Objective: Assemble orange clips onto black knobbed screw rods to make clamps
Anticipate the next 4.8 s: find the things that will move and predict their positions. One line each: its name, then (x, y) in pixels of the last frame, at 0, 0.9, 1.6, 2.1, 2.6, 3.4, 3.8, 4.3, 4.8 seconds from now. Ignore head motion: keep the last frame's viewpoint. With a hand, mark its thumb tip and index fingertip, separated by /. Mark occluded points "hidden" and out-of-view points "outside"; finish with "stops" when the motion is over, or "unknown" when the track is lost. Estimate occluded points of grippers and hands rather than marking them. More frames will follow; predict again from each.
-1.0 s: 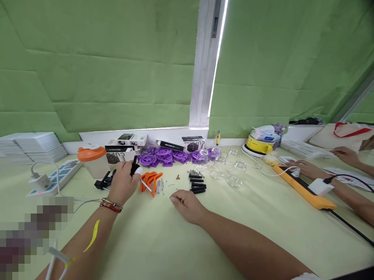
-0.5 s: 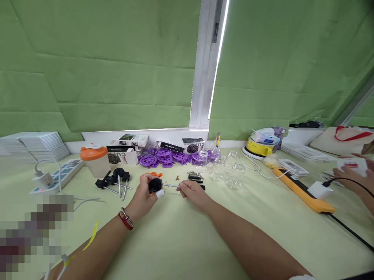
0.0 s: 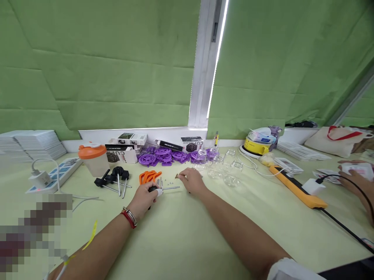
left hand: (162, 191)/(161, 190) (162, 194)/(161, 192) (163, 199)/(158, 197) (165, 199)/(162, 198) stops
right hand: (179, 176)/(178, 179) (180, 177)/(177, 180) (181, 195)/(182, 193) (184, 192)/(185, 192) (182, 191)/(184, 192) (182, 191)/(184, 194) (183, 191)/(184, 195) (183, 189)/(186, 200) (183, 192)/(184, 193)

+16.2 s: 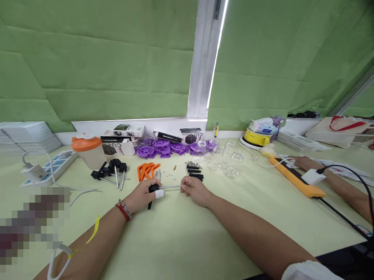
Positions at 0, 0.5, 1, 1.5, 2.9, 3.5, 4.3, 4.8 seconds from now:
black knobbed screw rod: (161, 188) (161, 187) (162, 187) (162, 188) (162, 188) (162, 187) (162, 189) (168, 194)
left hand: (163, 192)/(161, 191) (163, 191)/(160, 190) (164, 191)/(160, 190) (164, 192)/(160, 191) (164, 192)/(161, 190) (164, 192)/(161, 190) (164, 193)/(160, 192) (172, 199)/(169, 195)
right hand: (183, 187)/(183, 189) (183, 187)/(182, 187) (183, 187)/(183, 189) (182, 188)/(183, 189) (182, 187)/(182, 188) (182, 187)/(182, 188) (180, 189)/(178, 190) (181, 195)/(175, 194)

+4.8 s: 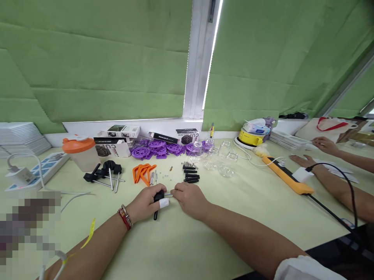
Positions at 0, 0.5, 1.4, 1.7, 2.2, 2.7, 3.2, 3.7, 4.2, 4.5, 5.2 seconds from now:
black knobbed screw rod: (164, 195) (208, 173) (213, 174) (213, 173) (210, 174) (214, 174) stops
black knobbed screw rod: (109, 169) (109, 169) (109, 168) (110, 168) (123, 164) (149, 173) (154, 179) (156, 182) (157, 189) (158, 189) (157, 182)
left hand: (168, 200)/(166, 196) (151, 181)/(151, 180) (123, 180)/(122, 176) (123, 179)/(122, 174) (127, 173)/(120, 163) (160, 185)/(152, 169) (156, 178)/(148, 172) (159, 185)/(157, 181) (160, 191)/(160, 189) (162, 192)/(162, 190) (160, 184)/(158, 186)
right hand: (177, 196)/(171, 195) (223, 175)/(219, 176) (225, 175)/(221, 175) (225, 176)/(220, 175) (219, 173)/(214, 173) (162, 215)/(166, 198) (173, 187)/(175, 190) (177, 174)/(177, 176) (178, 167)/(172, 167) (175, 168)/(173, 170) (182, 173)/(181, 176)

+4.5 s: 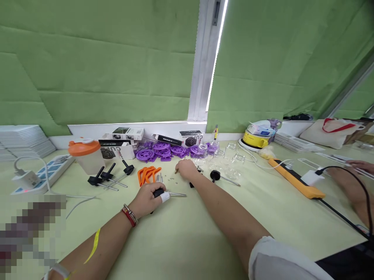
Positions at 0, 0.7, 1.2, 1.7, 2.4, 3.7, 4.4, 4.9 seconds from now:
black knobbed screw rod: (166, 194) (165, 186) stops
left hand: (168, 196)/(168, 194) (167, 188)/(164, 190) stops
right hand: (181, 171)/(178, 172) (188, 176)/(187, 179) (187, 183)/(188, 184) (186, 183)/(187, 185) (186, 183)/(187, 185) (185, 183)/(188, 185) (187, 179)/(186, 189) (185, 181)/(188, 186)

